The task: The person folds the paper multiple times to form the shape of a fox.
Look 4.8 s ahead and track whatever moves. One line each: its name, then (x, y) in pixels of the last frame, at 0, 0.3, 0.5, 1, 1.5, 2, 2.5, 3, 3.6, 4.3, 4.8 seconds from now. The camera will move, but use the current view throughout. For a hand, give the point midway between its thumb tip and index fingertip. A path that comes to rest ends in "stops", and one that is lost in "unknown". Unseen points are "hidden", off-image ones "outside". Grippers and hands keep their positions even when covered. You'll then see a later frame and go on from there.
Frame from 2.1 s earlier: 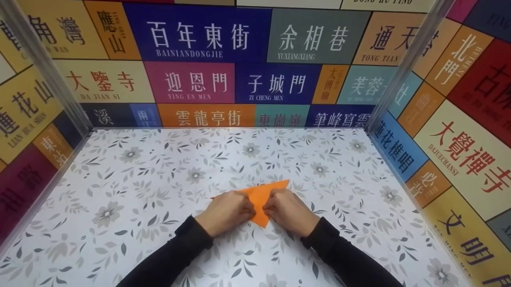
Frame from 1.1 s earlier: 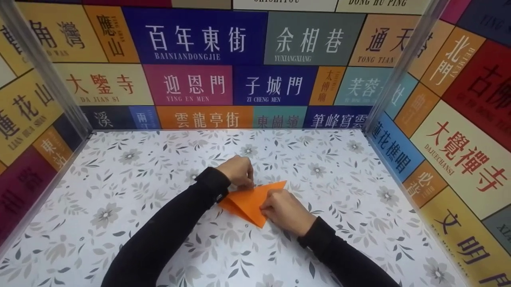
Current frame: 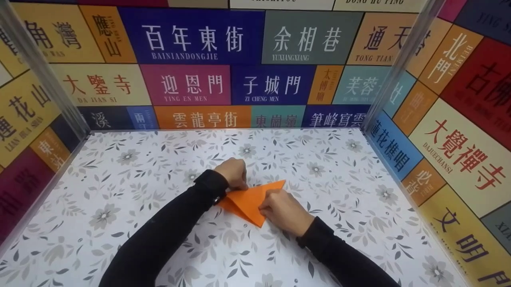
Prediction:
left hand: (250, 183) (247, 184) (247, 184) (244, 185) (239, 186) (235, 187) (231, 188) (226, 189) (220, 192) (211, 192) (212, 192)

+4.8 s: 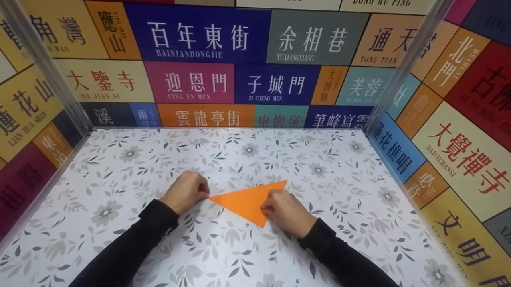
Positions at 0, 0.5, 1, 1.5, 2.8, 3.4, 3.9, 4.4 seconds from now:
orange origami paper: (252, 202) (252, 202) (252, 202) (252, 201) (251, 188) (252, 170) (253, 166) (257, 168)
left hand: (214, 191) (227, 188) (239, 188) (245, 187) (243, 174) (238, 159) stops
right hand: (266, 206) (266, 206) (266, 206) (266, 206) (269, 191) (277, 165) (274, 162) (278, 161)

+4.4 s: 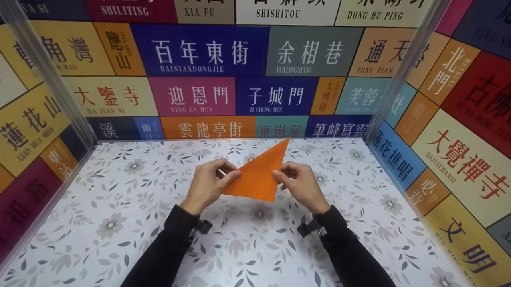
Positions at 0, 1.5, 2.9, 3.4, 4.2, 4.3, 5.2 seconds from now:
orange origami paper: (259, 178) (255, 181) (256, 193) (255, 195) (251, 189) (251, 188) (241, 179)
left hand: (244, 168) (246, 170) (260, 180) (259, 181) (250, 176) (249, 175) (237, 168)
right hand: (280, 170) (280, 168) (267, 180) (266, 182) (273, 177) (276, 176) (293, 165)

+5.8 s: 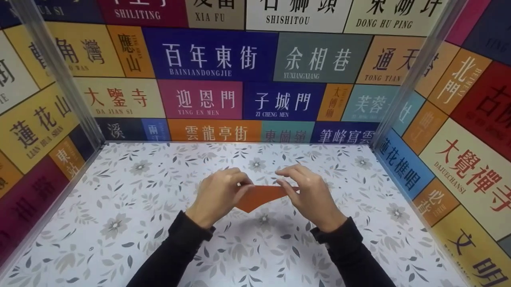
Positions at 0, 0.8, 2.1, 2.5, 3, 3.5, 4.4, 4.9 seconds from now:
orange origami paper: (255, 195) (258, 199) (261, 190) (269, 184) (273, 182) (276, 180) (264, 195) (260, 206)
left hand: (256, 182) (263, 185) (254, 178) (241, 170) (230, 163) (224, 160) (249, 174) (249, 186)
right hand: (283, 174) (273, 187) (282, 181) (289, 176) (295, 173) (299, 171) (285, 180) (277, 190)

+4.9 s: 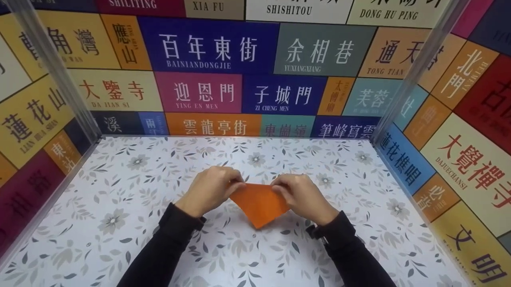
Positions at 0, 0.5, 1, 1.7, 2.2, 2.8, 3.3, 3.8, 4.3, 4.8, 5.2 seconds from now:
orange origami paper: (259, 202) (258, 211) (256, 215) (255, 216) (255, 216) (254, 216) stops
left hand: (249, 182) (246, 194) (241, 198) (247, 198) (251, 205) stops
right hand: (277, 185) (275, 194) (273, 197) (270, 204) (269, 205) (267, 213) (264, 228) stops

